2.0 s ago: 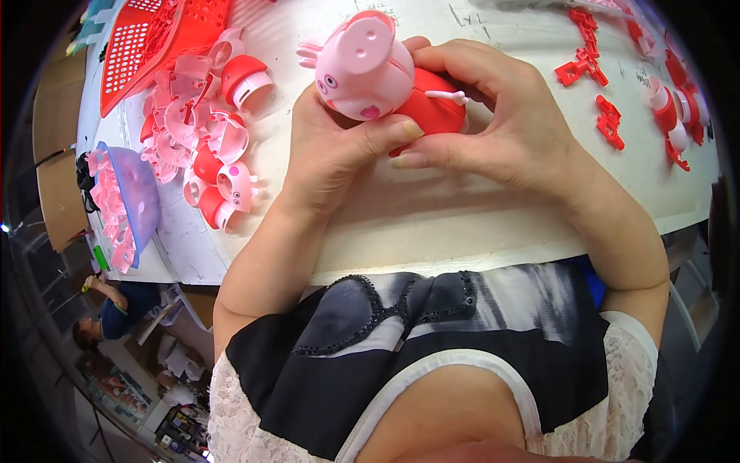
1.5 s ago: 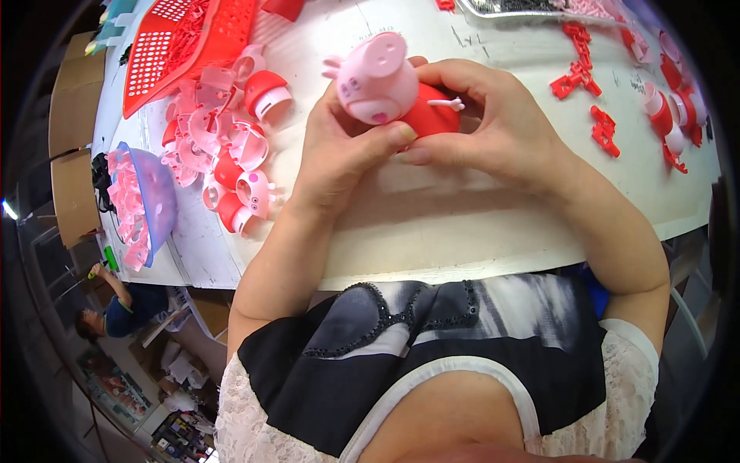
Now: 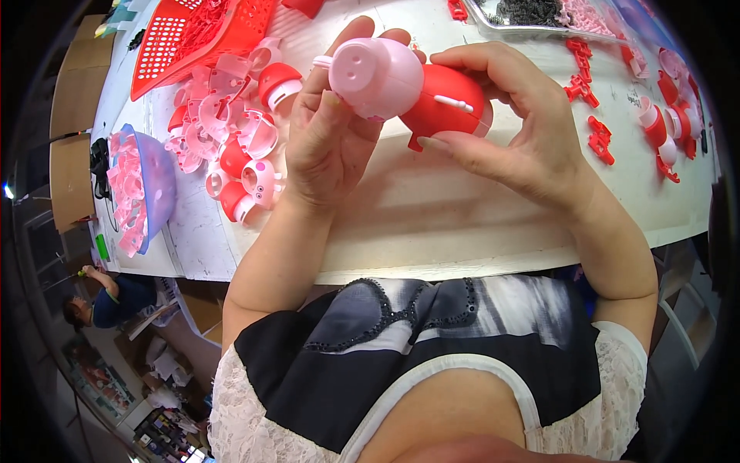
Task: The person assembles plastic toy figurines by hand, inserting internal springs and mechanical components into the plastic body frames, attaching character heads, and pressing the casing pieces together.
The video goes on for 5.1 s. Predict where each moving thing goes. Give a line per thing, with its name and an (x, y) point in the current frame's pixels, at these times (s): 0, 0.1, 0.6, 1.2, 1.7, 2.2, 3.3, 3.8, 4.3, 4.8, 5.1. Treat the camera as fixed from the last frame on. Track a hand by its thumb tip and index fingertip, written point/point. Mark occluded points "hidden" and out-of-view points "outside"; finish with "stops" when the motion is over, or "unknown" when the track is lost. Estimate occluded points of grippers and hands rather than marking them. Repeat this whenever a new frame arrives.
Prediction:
assembled pink pig figurine with red dress: (410, 90) (412, 87) (429, 113) (442, 95) (443, 105) (440, 112) (407, 104) (440, 70) (481, 49) (520, 59) (459, 63)
left hand: (330, 92)/(358, 22) (337, 82)/(361, 22) (417, 138)/(393, 38) (383, 87)/(398, 38) (433, 135)/(418, 51) (436, 135)/(428, 64) (412, 144)/(419, 70) (336, 79)/(423, 62) (388, 91)/(445, 60) (433, 128)/(436, 54) (446, 122)/(445, 71)
right hand: (446, 142)/(441, 62) (447, 137)/(441, 61) (447, 162)/(414, 108) (477, 119)/(422, 92) (448, 145)/(429, 73) (451, 124)/(445, 70) (429, 161)/(426, 93) (490, 46)/(429, 61) (525, 27)/(432, 68) (587, 73)/(452, 33) (458, 102)/(469, 28)

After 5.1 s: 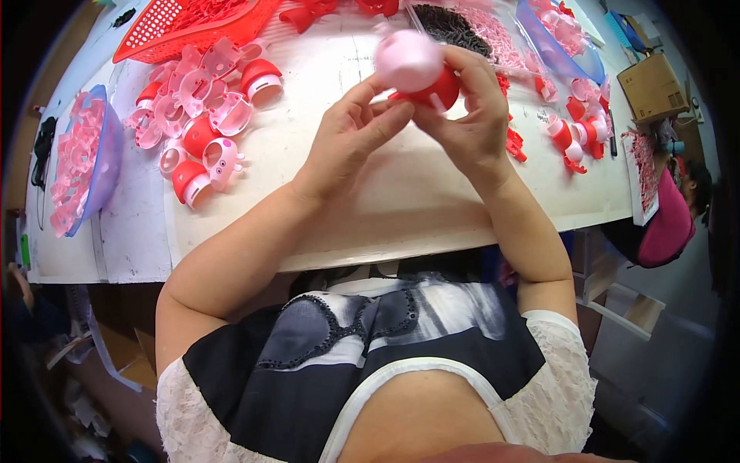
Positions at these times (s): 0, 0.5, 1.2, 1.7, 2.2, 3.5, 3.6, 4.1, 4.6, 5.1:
assembled pink pig figurine with red dress: (419, 73) (371, 90) (372, 103) (370, 81) (385, 100) (384, 95) (385, 92) (368, 85) (376, 77) (366, 86)
left hand: (405, 111)/(403, 83) (385, 128)/(372, 57) (398, 142)/(393, 72) (388, 104)/(388, 72) (381, 112)/(389, 75) (399, 117)/(390, 90) (388, 101)/(391, 85) (375, 86)/(380, 79) (376, 101)/(375, 68) (381, 104)/(374, 64)
right hand: (414, 100)/(431, 49) (432, 102)/(413, 65) (396, 145)/(405, 80) (391, 122)/(395, 82) (407, 130)/(385, 85) (385, 114)/(378, 96) (381, 115)/(371, 95) (375, 132)/(383, 81) (390, 119)/(383, 74) (389, 122)/(384, 82)

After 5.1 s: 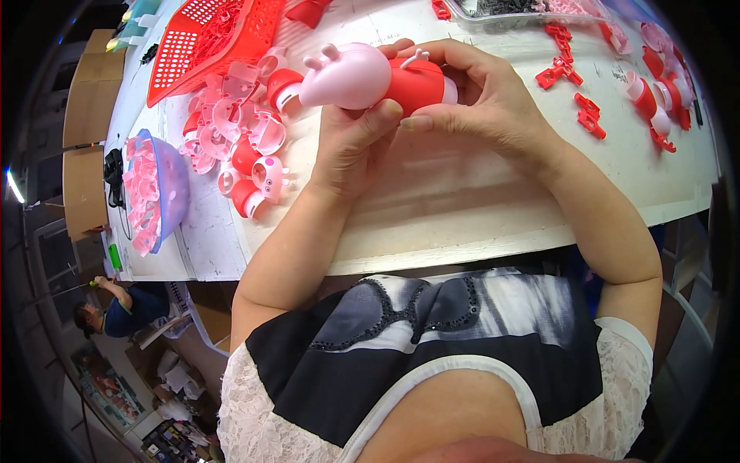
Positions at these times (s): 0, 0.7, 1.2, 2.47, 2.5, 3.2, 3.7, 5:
assembled pink pig figurine with red dress: (379, 81) (388, 85) (411, 94) (609, 259) (607, 259) hidden hidden hidden
left hand: (395, 103)/(389, 47) (399, 130)/(344, 29) (419, 113)/(392, 42) (535, 350)/(586, 297) (539, 386)/(589, 343) (589, 435)/(592, 439) (277, 121)/(280, 106) (313, 14)/outside
right hand: (412, 121)/(403, 66) (426, 132)/(414, 50) (429, 104)/(420, 49) (611, 241)/(610, 238) (601, 234)/(604, 232) (587, 230)/(591, 221) (476, 210)/(462, 207) (403, 25)/(392, 38)

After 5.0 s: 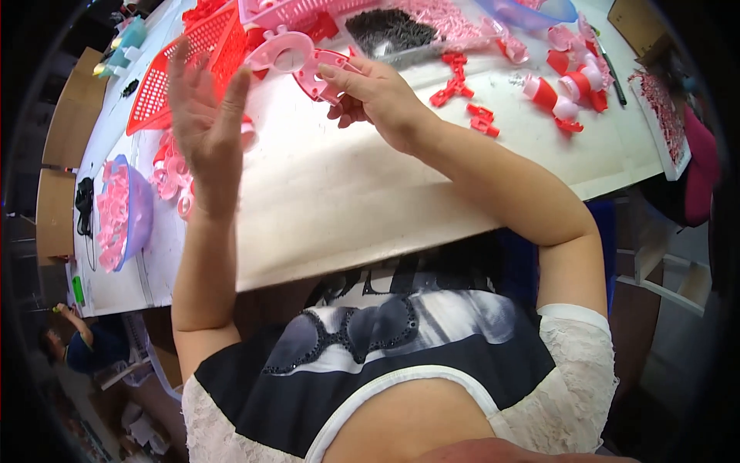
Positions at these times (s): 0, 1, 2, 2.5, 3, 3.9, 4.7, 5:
pink and red pig half shell: (310, 67) (336, 111) (338, 112) (338, 113) (337, 114) (345, 123) stops
small pink toy arm: hidden hidden (361, 86) (360, 98) (357, 103) (370, 122) (378, 124) (375, 133)
left hand: (250, 68)/(221, 38) (333, 129)/(350, 85) (348, 120)/(354, 93) (352, 120)/(350, 96) (352, 123)/(350, 98) (351, 114)/(364, 110) (360, 127)/(364, 107) (359, 130)/(358, 108)
right hand: (317, 75)/(313, 88) (474, 28)/(469, 18) (373, 73)/(372, 74) (371, 87)/(370, 90) (362, 99)/(366, 98) (462, 21)/(455, 19) (462, 15)/(462, 11) (451, 20)/(448, 15)

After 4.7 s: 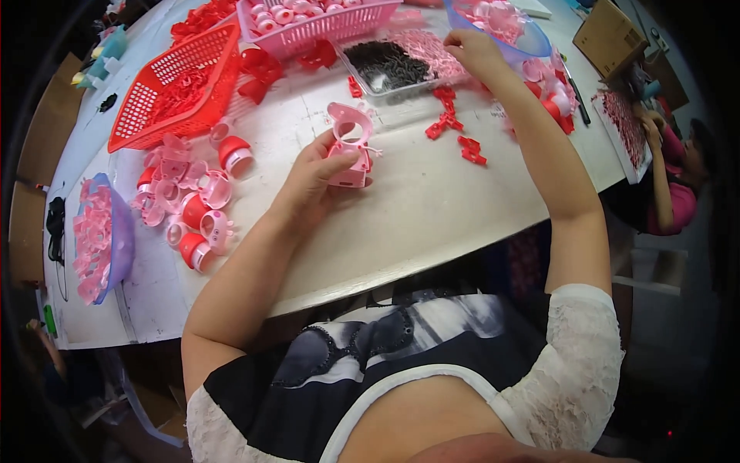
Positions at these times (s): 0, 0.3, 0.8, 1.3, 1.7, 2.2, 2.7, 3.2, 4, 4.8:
pink and red pig half shell: (349, 147) (349, 149) (351, 148) (354, 149) (357, 149) (363, 151) (364, 156) (360, 158) (368, 158) (360, 160)
small pink toy arm: (373, 150) (371, 158) (374, 155) (376, 156) (378, 160) (381, 163) (380, 168) (374, 176) (381, 178) (371, 182)
small pink toy arm: hidden hidden hidden (433, 31) (396, 75) (397, 101) (361, 107) (347, 138) (360, 140) (357, 141)
left hand: (361, 153)/(358, 133) (360, 156)/(354, 134) (362, 161)/(356, 130) (367, 164)/(360, 132) (371, 162)/(361, 130) (366, 171)/(369, 132) (365, 167)/(365, 139) (358, 160)/(360, 145) (367, 157)/(369, 146) (363, 152)/(364, 146)
right hand: (445, 47)/(445, 42) (433, 50)/(431, 44) (443, 41)/(445, 40) (434, 32)/(432, 32) (397, 81)/(401, 75) (397, 108)/(387, 97) (354, 102)/(351, 98) (359, 123)/(351, 116) (357, 129)/(356, 124) (352, 132)/(353, 127)

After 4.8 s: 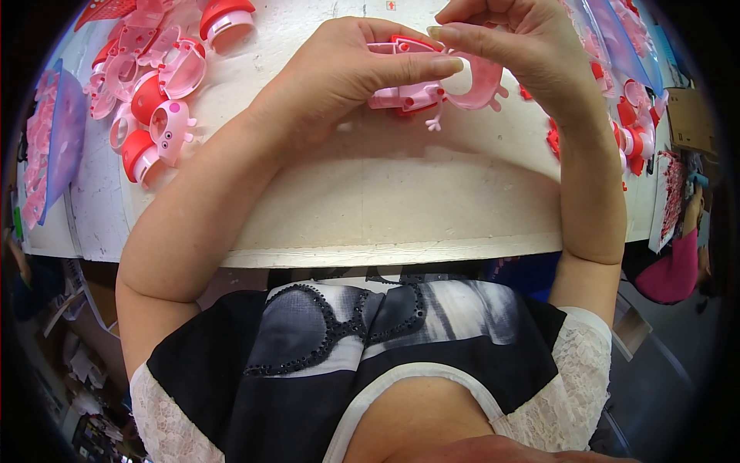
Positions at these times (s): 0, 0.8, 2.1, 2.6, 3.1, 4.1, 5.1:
pink and red pig half shell: (434, 76) (435, 81) (431, 52) (446, 81) (444, 82) (414, 37) (412, 43)
small pink toy arm: (437, 116) (435, 120) (437, 89) (478, 109) (479, 108) (458, 47) (452, 49)
small pink toy arm: (445, 49) (442, 57) (411, 12) (412, 50) (412, 53) (378, 23) (374, 34)
left hand: (449, 69)/(443, 60) (433, 72)/(438, 53) (422, 41)/(414, 10) (440, 78)/(447, 71) (443, 72)/(451, 79) (441, 74)/(427, 32) (441, 79)/(428, 31)
right hand: (446, 33)/(447, 26) (439, 40)/(446, 37) (443, 23)/(446, 25) (441, 36)/(442, 26) (441, 24)/(434, 10) (559, 96)/(557, 75) (552, 5)/outside

